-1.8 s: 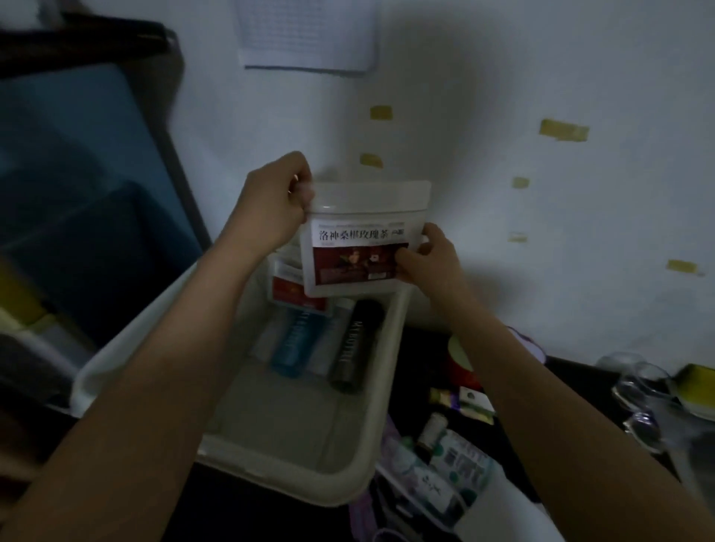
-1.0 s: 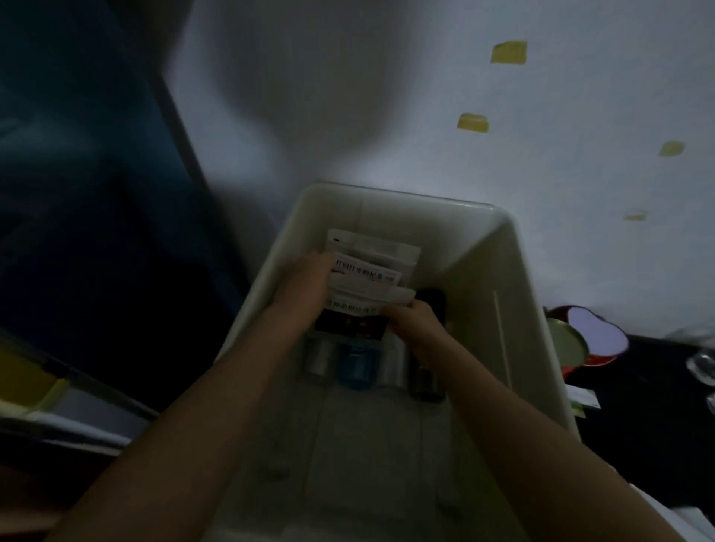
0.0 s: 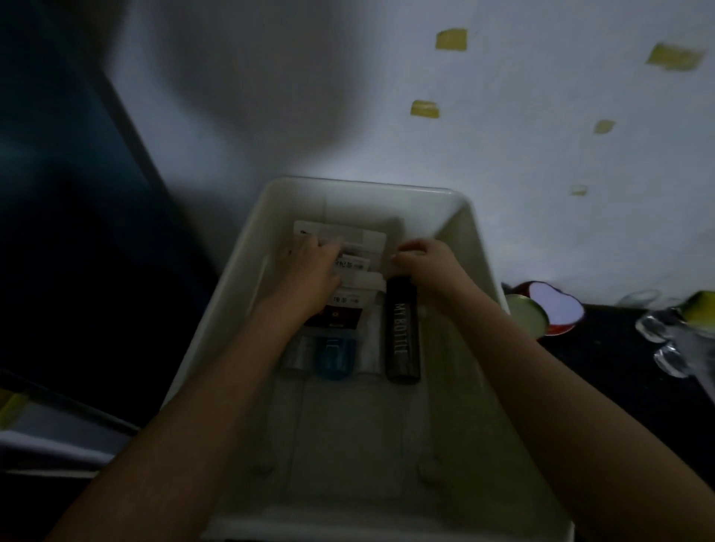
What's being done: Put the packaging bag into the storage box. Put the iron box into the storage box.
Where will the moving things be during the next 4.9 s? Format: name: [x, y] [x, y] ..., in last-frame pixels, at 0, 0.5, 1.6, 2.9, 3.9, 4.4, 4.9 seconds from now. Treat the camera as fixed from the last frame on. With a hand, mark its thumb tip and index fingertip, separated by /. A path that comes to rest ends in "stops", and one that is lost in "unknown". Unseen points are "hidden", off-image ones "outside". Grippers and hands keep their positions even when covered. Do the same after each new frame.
white tea pouch with dark red label: [346, 303] [332, 298] stops
round red can: [527, 317] [527, 317] [540, 321] [633, 220] [400, 247] [415, 257] [424, 295]
red heart-shaped tin: [552, 306] [552, 306] [554, 307] [668, 234] [461, 218] [496, 199] [453, 211]
left hand: [338, 269]/[335, 252] [527, 266]/[532, 246] [550, 341]/[532, 289] [615, 246]/[609, 151] [372, 212]/[395, 230] [382, 227]/[407, 247] [421, 260]/[430, 269]
right hand: [391, 257]/[393, 251] [583, 249]/[574, 241] [559, 328]/[565, 285] [710, 210]/[677, 200] [465, 193]/[462, 188] [485, 195]/[523, 178] [424, 229]/[472, 189]

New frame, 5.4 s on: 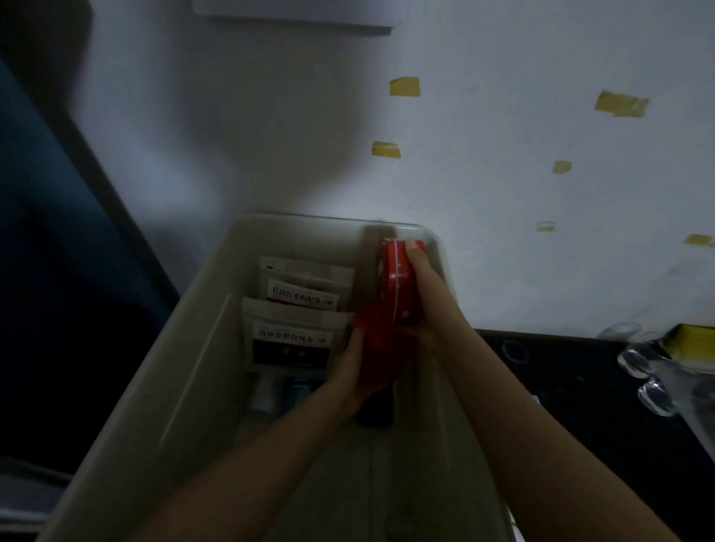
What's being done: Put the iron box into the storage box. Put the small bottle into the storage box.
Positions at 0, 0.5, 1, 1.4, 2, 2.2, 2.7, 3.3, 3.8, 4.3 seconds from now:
round red can: [382, 344] [368, 323] [370, 331] [371, 337] stops
red heart-shaped tin: [402, 280] [402, 286] [357, 292] [367, 265] [374, 290] [366, 299] [365, 297] [373, 305] stops
left hand: [367, 318]/[378, 332] [370, 319]/[376, 328] [340, 284]/[328, 260] [321, 269]/[320, 253] [298, 330]/[310, 313] [299, 324]/[312, 311] [306, 312]/[311, 297] [342, 286]/[347, 268] [546, 330]/[544, 302] [534, 506]/[527, 454]
right hand: [401, 244]/[388, 262] [410, 249]/[393, 271] [397, 250]/[346, 285] [377, 257]/[387, 264] [365, 304]/[398, 287] [358, 326]/[392, 286] [362, 314]/[383, 276] [389, 262]/[393, 242] [558, 328]/[550, 314] [559, 482]/[555, 471]

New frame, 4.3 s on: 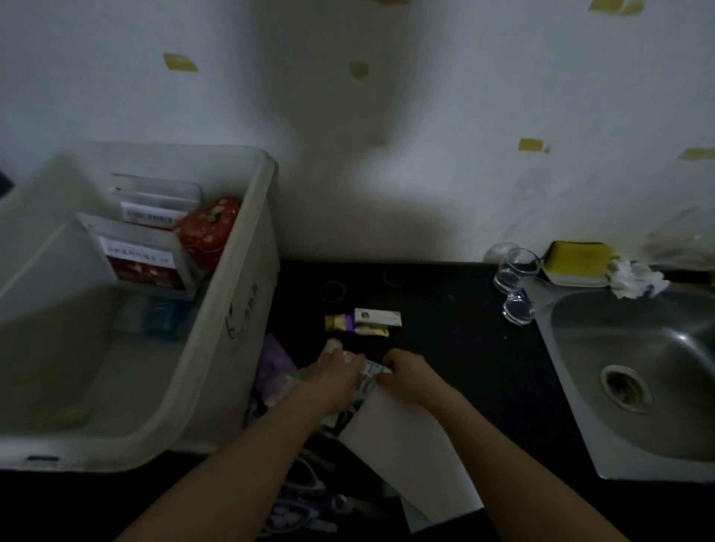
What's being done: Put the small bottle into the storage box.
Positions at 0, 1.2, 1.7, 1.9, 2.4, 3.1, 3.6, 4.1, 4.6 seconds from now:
small white bottle with teal dots and cap: [364, 378] [380, 332] [376, 210] [278, 116] outside [134, 342] [144, 347] [149, 352] [157, 355]
left hand: [351, 396]/[362, 357] [378, 365]/[367, 311] [413, 251]/[369, 217] [334, 165]/[303, 135] [133, 245]/[105, 193] [151, 316]/[162, 290] [153, 327]/[174, 302] [153, 333]/[171, 316] [151, 338]/[166, 326]
right hand: [375, 375]/[382, 369] [409, 319]/[405, 330] [372, 175]/[371, 188] [294, 73]/[289, 68] [63, 151]/[79, 171] [187, 305]/[193, 294] [199, 302]/[207, 297] [203, 299]/[211, 295] [201, 320]/[218, 301]

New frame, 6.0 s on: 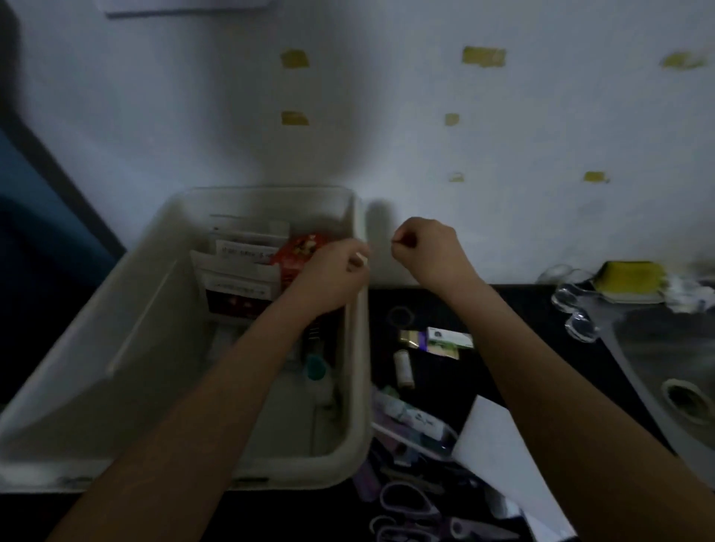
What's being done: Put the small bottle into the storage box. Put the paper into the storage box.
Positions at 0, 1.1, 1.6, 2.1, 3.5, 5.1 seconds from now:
white paper sheets: [508, 464] [537, 435] [535, 378] [525, 343] [552, 324] [218, 380]
left hand: [365, 266]/[369, 252] [513, 402]/[478, 377] [511, 347]/[489, 321] [508, 340]/[499, 330] [524, 308]/[500, 294] [207, 342]/[206, 330]
right hand: [397, 242]/[396, 239] [531, 388]/[531, 402] [513, 330]/[522, 353] [554, 315]/[542, 326] [581, 296]/[552, 310] [213, 353]/[235, 350]

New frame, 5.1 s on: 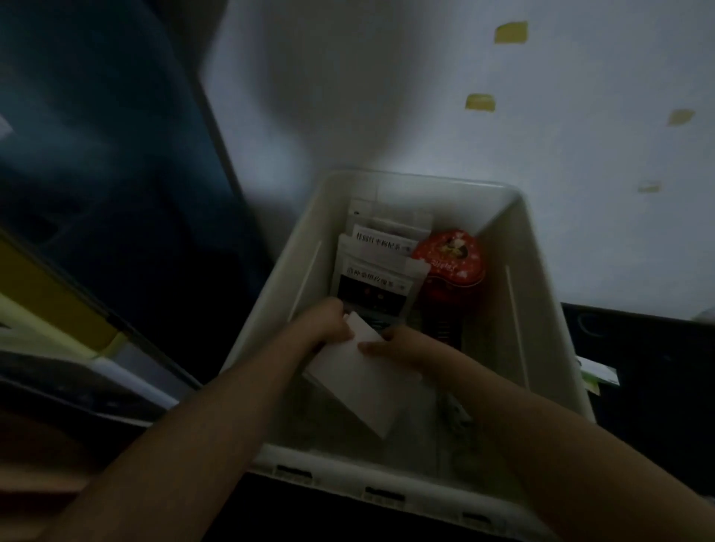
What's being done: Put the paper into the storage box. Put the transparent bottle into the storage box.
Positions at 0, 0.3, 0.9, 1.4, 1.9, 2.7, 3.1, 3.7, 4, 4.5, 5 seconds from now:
white paper sheets: [363, 375] [353, 395] stops
transparent bottle with white cap: [580, 479] [580, 479] [580, 479] [580, 479] [580, 479] [580, 479] [580, 479] [580, 479] [585, 487] [556, 452] [574, 417]
left hand: [351, 333]/[345, 320] [341, 353]/[332, 335] [333, 356]/[325, 343] [328, 367]/[330, 353] [334, 363]/[330, 352] [358, 332]/[361, 327] [444, 271]/[450, 264] [711, 378]/outside [630, 501]/[617, 454] [591, 472]/[577, 445] [604, 444]/[591, 422]
right hand: [358, 346]/[369, 344] [378, 374]/[369, 359] [394, 392]/[395, 393] [388, 388]/[393, 387] [391, 383]/[389, 379] [381, 337]/[383, 336] [505, 252]/[488, 249] [689, 407]/[671, 405] [663, 503]/[661, 481] [639, 473]/[646, 463] [645, 422]/[646, 415]

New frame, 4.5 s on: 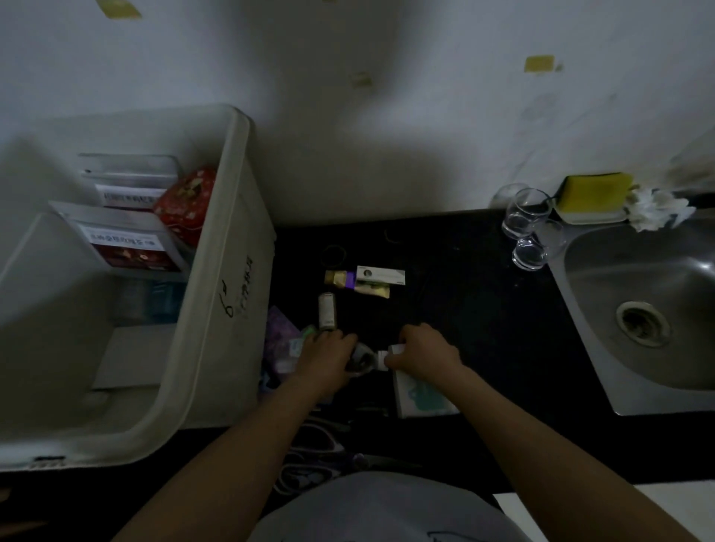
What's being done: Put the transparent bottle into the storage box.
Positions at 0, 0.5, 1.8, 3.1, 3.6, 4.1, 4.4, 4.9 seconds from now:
transparent bottle with white cap: [341, 358] [346, 323] [301, 165] [153, 305] [173, 314] [171, 324] stops
left hand: [356, 367]/[353, 347] [362, 341]/[351, 326] [336, 159]/[314, 119] [143, 304]/[138, 300] [145, 316]/[155, 307] [141, 319]/[157, 306] [111, 230]/[121, 211] [349, 252]/[360, 234]
right hand: [382, 358]/[402, 347] [394, 313]/[406, 306] [273, 72]/[276, 42] [122, 279]/[132, 263] [142, 293]/[143, 278] [132, 298]/[144, 275] [127, 183]/[132, 178] [396, 234]/[396, 227]

